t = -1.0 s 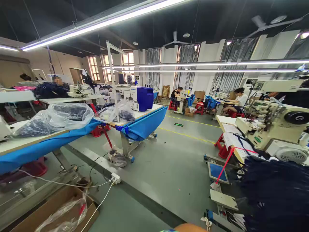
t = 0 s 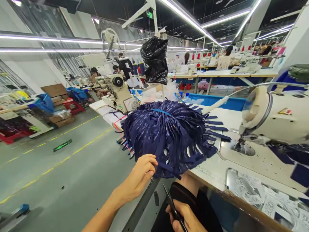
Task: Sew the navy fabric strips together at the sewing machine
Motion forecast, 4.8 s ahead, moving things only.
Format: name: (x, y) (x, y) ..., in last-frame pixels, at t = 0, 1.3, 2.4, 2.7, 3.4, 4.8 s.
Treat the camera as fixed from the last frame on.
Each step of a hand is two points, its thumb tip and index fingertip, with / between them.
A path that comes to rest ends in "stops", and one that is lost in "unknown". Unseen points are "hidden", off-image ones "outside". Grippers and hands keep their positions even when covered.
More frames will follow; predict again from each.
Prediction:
black scissors: (174, 209) (188, 206) (199, 194) (200, 196) (202, 198) hidden
navy fabric strip: (162, 171) (178, 174) (188, 171) (190, 169) (186, 171) (189, 179)
left hand: (153, 172)/(154, 178) (172, 182)/(172, 186) (183, 177)/(184, 178) (185, 176)/(191, 167) (185, 174)/(185, 176) (185, 178)/(186, 186)
right hand: (169, 222)/(166, 216) (192, 217)/(181, 211) (202, 202)/(193, 203) unknown

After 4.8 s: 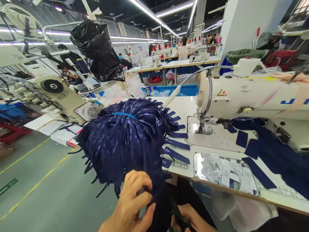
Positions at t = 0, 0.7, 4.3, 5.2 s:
black scissors: hidden (181, 215) (228, 138) (228, 138)
navy fabric strip: (155, 195) (161, 188) (140, 156) (162, 168)
small white label: hidden hidden (211, 158) (187, 162)
left hand: (150, 197)/(151, 207) (150, 198)/(156, 203) (146, 152)/(144, 155) (156, 167)/(162, 168)

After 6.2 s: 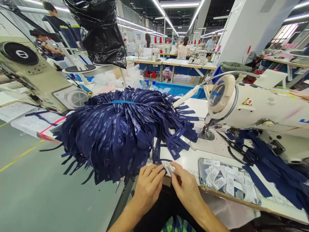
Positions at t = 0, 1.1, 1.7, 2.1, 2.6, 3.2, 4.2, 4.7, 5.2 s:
navy fabric strip: (163, 166) (165, 169) (166, 169) (164, 169) (161, 164) (151, 165) (153, 164) (150, 166) (151, 169)
left hand: (159, 176)/(166, 173) (158, 177)/(166, 172) (159, 176)/(166, 173) (160, 177)/(166, 173) (157, 165)/(160, 164) (149, 166)/(152, 167) (151, 168)/(154, 168) (145, 163)/(147, 164) (145, 164)/(147, 165)
right hand: (175, 173)/(168, 164) (176, 176)/(167, 169) (174, 173)/(166, 166) (179, 184)/(171, 173) (198, 170)/(195, 164) (152, 164)/(153, 167) (160, 164)/(155, 174) (158, 172)/(155, 167) (164, 164)/(160, 173)

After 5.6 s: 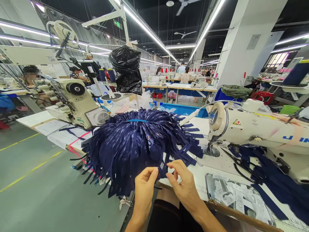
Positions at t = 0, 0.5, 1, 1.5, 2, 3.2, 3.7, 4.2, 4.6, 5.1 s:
navy fabric strip: (162, 173) (162, 174) (165, 170) (166, 170) (163, 168) (167, 160) (171, 174) (210, 175) (207, 156) (212, 155)
left hand: (160, 169)/(160, 172) (165, 175)/(165, 179) (160, 167)/(161, 166) (164, 171)/(165, 170) (161, 168)/(161, 162) (168, 159)/(160, 150) (163, 169)/(171, 168) (211, 177)/(202, 186) (211, 160)/(208, 166) (211, 153)/(209, 159)
right hand: (169, 172)/(166, 169) (171, 180)/(167, 186) (174, 174)/(175, 181) (173, 170)/(169, 179) (200, 168)/(195, 160) (199, 151)/(189, 147) (202, 169)/(199, 154) (177, 145)/(178, 144) (205, 166)/(201, 160) (218, 159)/(215, 162)

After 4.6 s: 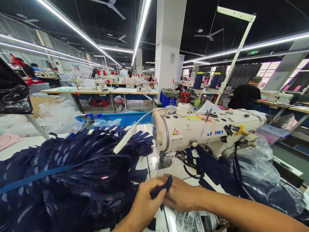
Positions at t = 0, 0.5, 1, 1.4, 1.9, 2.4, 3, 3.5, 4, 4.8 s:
navy fabric strip: (162, 188) (168, 176) (167, 173) (165, 173) (165, 176) (164, 174) (164, 173) (164, 172) (163, 170) (163, 169)
left hand: (167, 194)/(167, 202) (166, 178)/(167, 186) (158, 183)/(161, 182) (159, 176)/(162, 173) (167, 185)/(167, 169) (166, 184)/(165, 168) (166, 184)/(165, 168) (167, 182)/(165, 167) (167, 181)/(165, 166) (167, 177)/(164, 164)
right hand: (164, 197)/(159, 189) (174, 176)/(173, 182) (172, 168)/(170, 172) (172, 169)/(168, 172) (173, 170)/(165, 168) (172, 167)/(164, 165) (173, 165)/(164, 164) (172, 164)/(164, 163) (171, 164)/(163, 163) (172, 162)/(164, 162)

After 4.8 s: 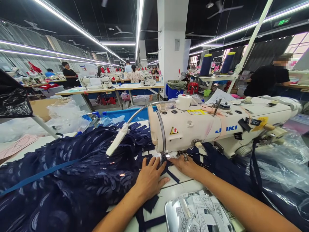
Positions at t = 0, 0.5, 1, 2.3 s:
black scissors: (196, 166) (196, 166) (196, 166) (186, 186)
navy fabric strip: (166, 168) (165, 170) (185, 197) (151, 207)
left hand: (169, 177)/(166, 163) (166, 175)/(166, 164) (182, 202)/(182, 199) (156, 200)/(151, 203)
right hand: (175, 160)/(166, 160) (176, 161)/(171, 162) (193, 197)/(188, 204) (188, 188)/(193, 182)

